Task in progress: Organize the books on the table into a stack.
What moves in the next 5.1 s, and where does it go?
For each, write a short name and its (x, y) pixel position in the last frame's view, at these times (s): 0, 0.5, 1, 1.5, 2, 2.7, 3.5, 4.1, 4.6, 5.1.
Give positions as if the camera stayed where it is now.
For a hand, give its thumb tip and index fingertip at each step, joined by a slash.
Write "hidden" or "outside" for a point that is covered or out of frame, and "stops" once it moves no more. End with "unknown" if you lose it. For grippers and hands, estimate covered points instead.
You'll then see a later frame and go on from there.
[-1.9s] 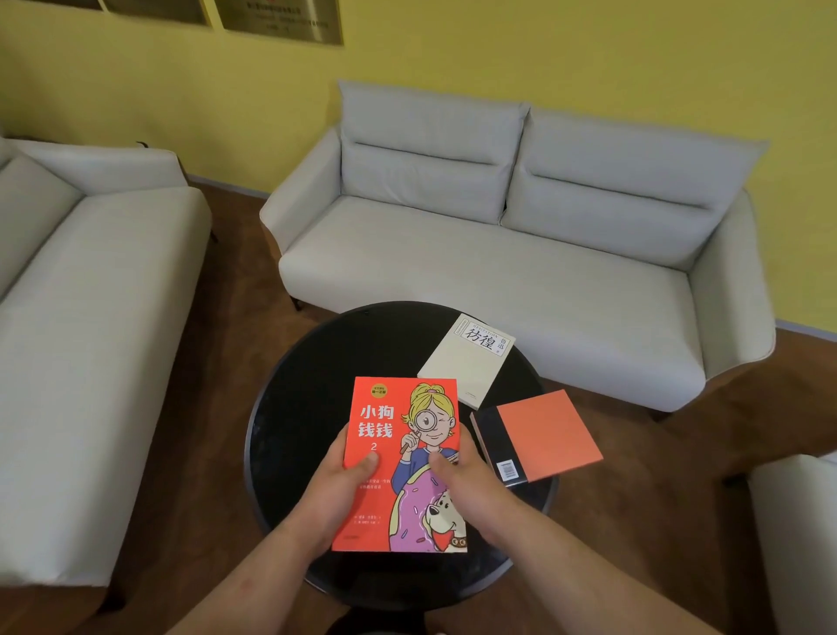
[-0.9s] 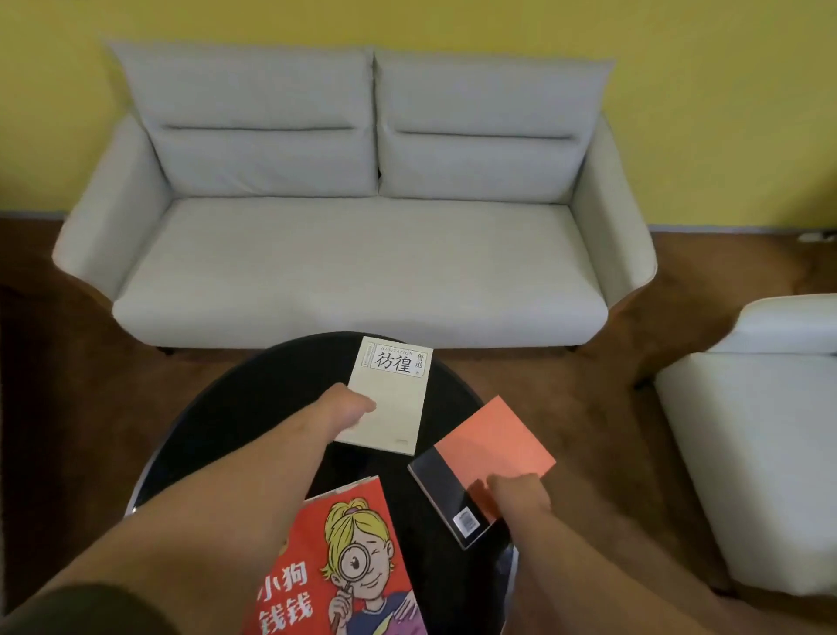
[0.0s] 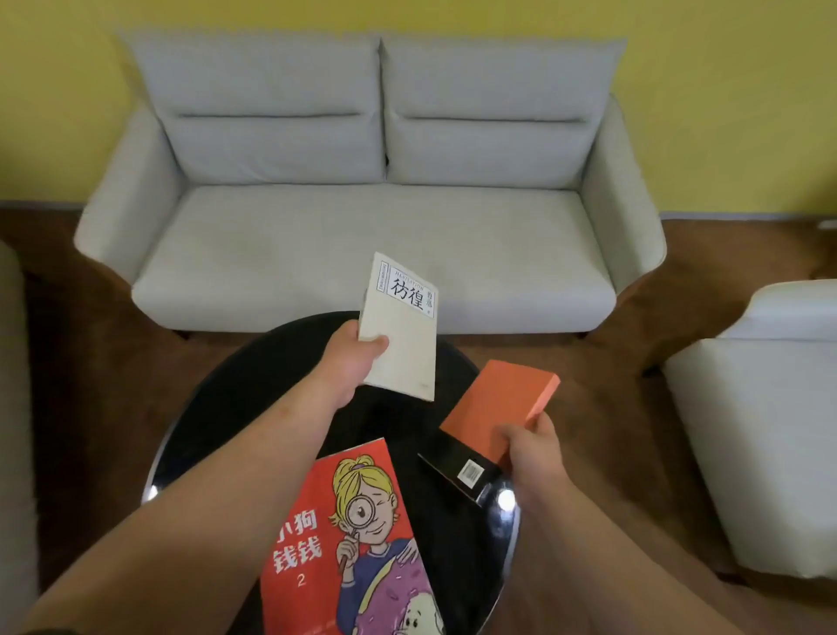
book stack with red cartoon cover: (347, 556) (347, 556) (347, 556) (347, 556) (301, 524) (311, 546) (310, 555) (305, 547) hidden hidden
cream paperback book: (399, 327) (311, 480) (336, 590) (380, 627) outside outside outside outside outside outside
orange book with black band: (492, 428) (514, 486) (550, 530) (552, 560) (385, 606) (364, 602) (349, 588) (346, 578) (358, 596) (370, 613)
left hand: (386, 339)/(381, 332) (295, 541)/(292, 480) outside/(390, 604) outside/(351, 597) (252, 628)/(294, 615) (298, 554)/(264, 493) (292, 533)/(257, 481) (241, 594)/(295, 582) unknown
right hand: (498, 431)/(507, 411) (537, 465)/(539, 433) (575, 499)/(572, 463) (574, 499)/(560, 486) (297, 615)/(307, 576) (399, 486)/(393, 511) (370, 505)/(370, 462) (414, 511)/(390, 526) unknown

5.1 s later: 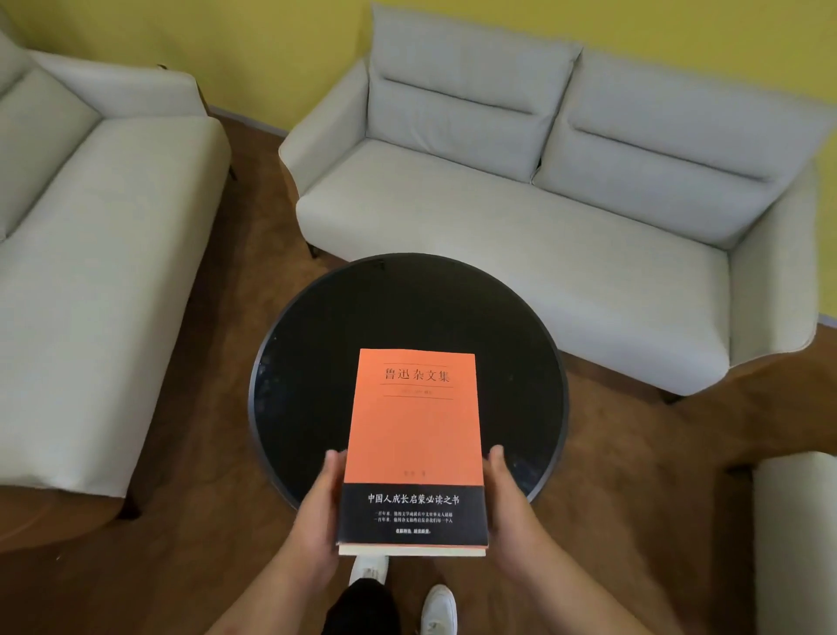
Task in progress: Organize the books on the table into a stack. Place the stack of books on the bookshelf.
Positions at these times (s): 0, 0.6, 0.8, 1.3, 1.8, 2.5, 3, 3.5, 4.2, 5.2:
cream paperback book: (412, 551) (458, 616) (457, 610) hidden hidden hidden hidden hidden hidden hidden
orange book with black band: (415, 445) (453, 499) (452, 494) (348, 558) outside outside outside outside outside hidden
left hand: (342, 445)/(380, 459) (394, 487)/(398, 481) (409, 497)/(406, 493) outside/(277, 534) outside unknown
right hand: (489, 446)/(446, 463) (497, 465)/(460, 492) (492, 467)/(461, 488) (400, 586)/(382, 467) outside unknown

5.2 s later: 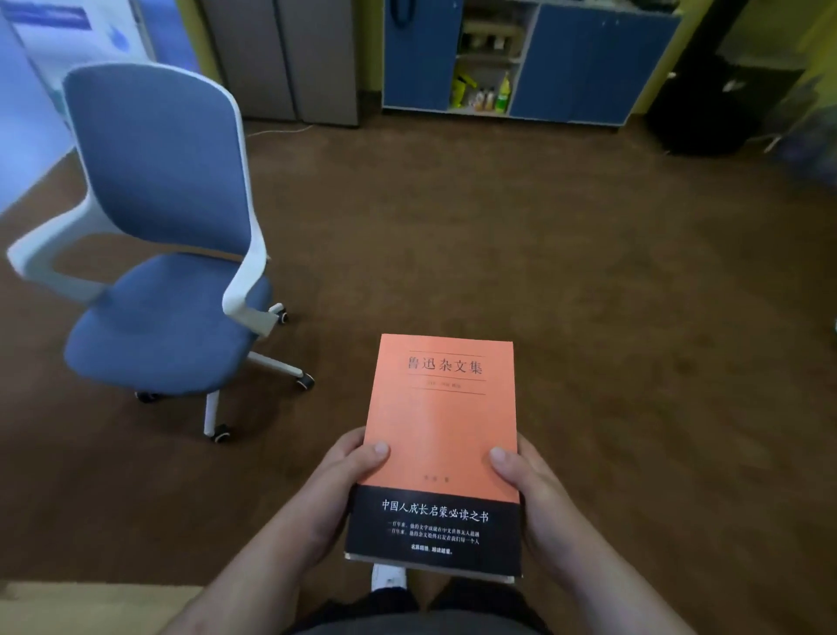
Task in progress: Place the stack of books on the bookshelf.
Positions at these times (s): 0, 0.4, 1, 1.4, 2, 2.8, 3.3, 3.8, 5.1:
orange book with black band: (439, 452) (328, 334) (184, 282) outside outside outside outside outside outside
left hand: (386, 456)/(392, 433) (284, 344)/(291, 360) (156, 281)/(173, 332) outside outside outside outside outside outside
right hand: (475, 463)/(471, 424) (358, 316)/(350, 315) (196, 247)/(192, 277) outside/(2, 334) outside outside outside outside outside

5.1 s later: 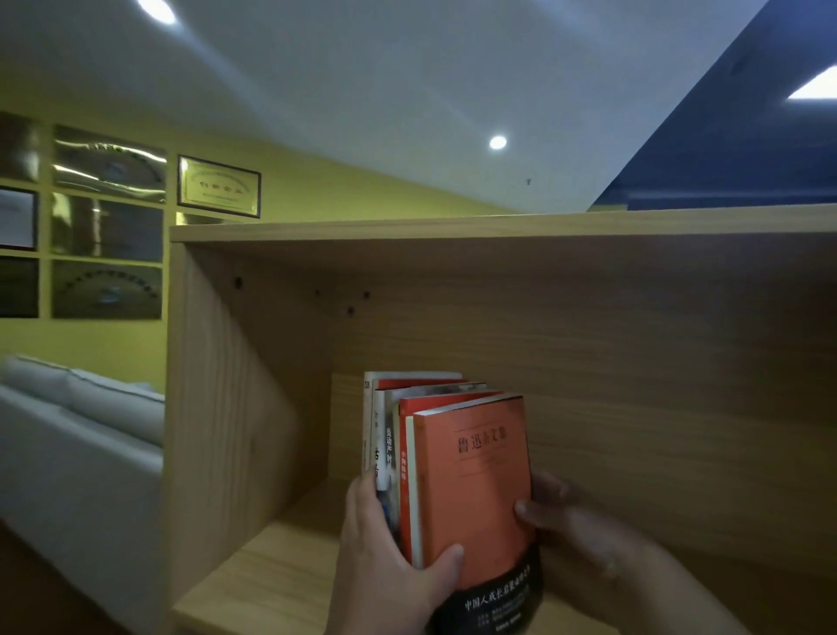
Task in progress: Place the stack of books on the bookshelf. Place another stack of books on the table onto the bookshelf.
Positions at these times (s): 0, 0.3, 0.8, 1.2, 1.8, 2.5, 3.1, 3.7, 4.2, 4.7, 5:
book stack with red cartoon cover: (396, 452) (393, 459) (406, 492) (366, 478) (348, 466) (315, 445) (308, 440) (306, 445) (305, 452) stops
cream paperback book: (413, 484) (420, 492) (449, 520) (409, 490) (389, 478) (354, 456) (346, 456) stops
orange book with black band: (477, 511) (481, 517) (480, 527) (429, 494) (406, 475) (375, 452) (371, 449) (370, 451) (375, 459) stops
left hand: (472, 550)/(373, 454) (470, 543)/(374, 460) (447, 517)/(388, 463) (377, 494)/(350, 449) (360, 518)/(329, 431) (322, 489)/(295, 431) (316, 482)/(293, 429) (308, 495)/(289, 449) outside/(290, 610) outside outside
right hand: (500, 521)/(485, 481) (486, 582)/(513, 535) (434, 618)/(457, 512) (389, 552)/(408, 482) (376, 533)/(397, 462) (342, 509)/(378, 443) (329, 513)/(381, 431) (335, 516)/(378, 434) outside/(400, 619) outside outside

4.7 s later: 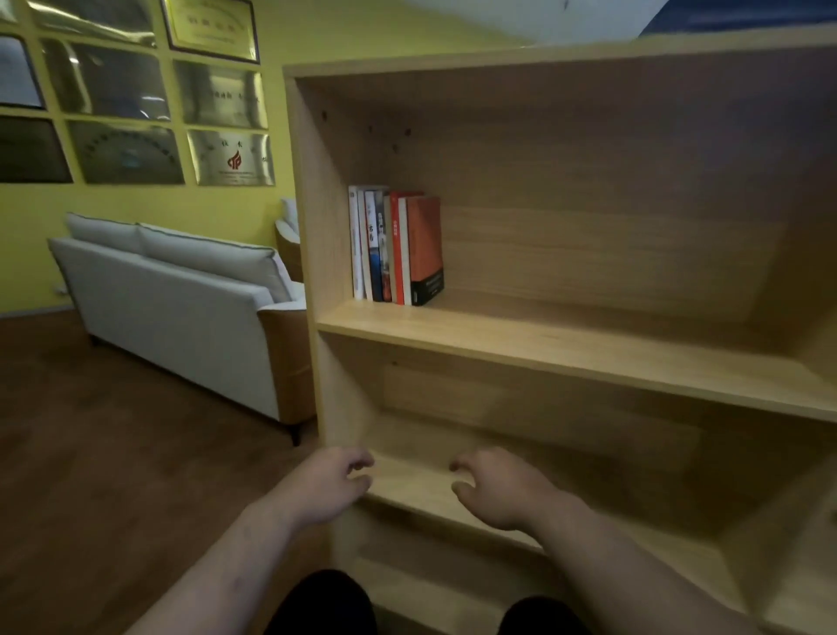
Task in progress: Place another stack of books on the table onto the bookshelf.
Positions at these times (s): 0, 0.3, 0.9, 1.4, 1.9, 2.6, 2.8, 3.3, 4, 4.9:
left hand: (372, 476)/(376, 462) (323, 550)/(330, 537) (207, 619)/(214, 617) outside outside (84, 352)/(81, 367) (146, 320)/(148, 332) (243, 291)/(246, 300) (340, 270)/(339, 274) (414, 255)/(413, 260)
right hand: (452, 477)/(447, 458) (421, 537)/(417, 524) (276, 585)/(277, 585) (230, 542)/(236, 558) (141, 457)/(144, 471) (248, 350)/(253, 360) (270, 345)/(273, 356) (322, 318)/(323, 326) (399, 282)/(401, 291) (473, 266)/(478, 275)

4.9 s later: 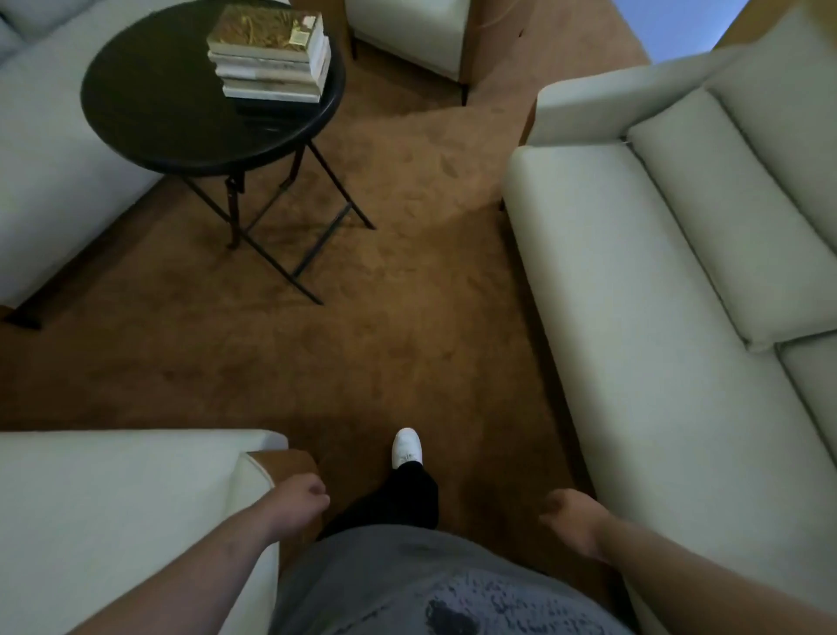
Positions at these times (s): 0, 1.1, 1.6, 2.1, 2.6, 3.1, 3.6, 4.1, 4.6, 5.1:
book stack with brown patterned cover: (269, 52) (269, 52) (269, 52) (279, 60) (281, 71) (317, 67) (304, 64) (294, 133) (340, 274) (309, 467)
left hand: (327, 493)/(329, 493) (369, 211)/(374, 209) (296, 134)/(301, 140) (259, 44)/(271, 100) (274, 38)/(288, 86) (314, 24)/(323, 82) (302, 36)/(307, 70) (302, 90)/(311, 154) (368, 229)/(362, 308) (320, 440)/(337, 500)
right hand: (541, 517)/(542, 501) (507, 183)/(510, 188) (394, 81)/(399, 93) outside/(282, 31) (278, 31)/(285, 50) (309, 23)/(319, 57) (298, 20)/(301, 49) (279, 75)/(260, 110) (325, 223)/(288, 289) (256, 437)/(250, 524)

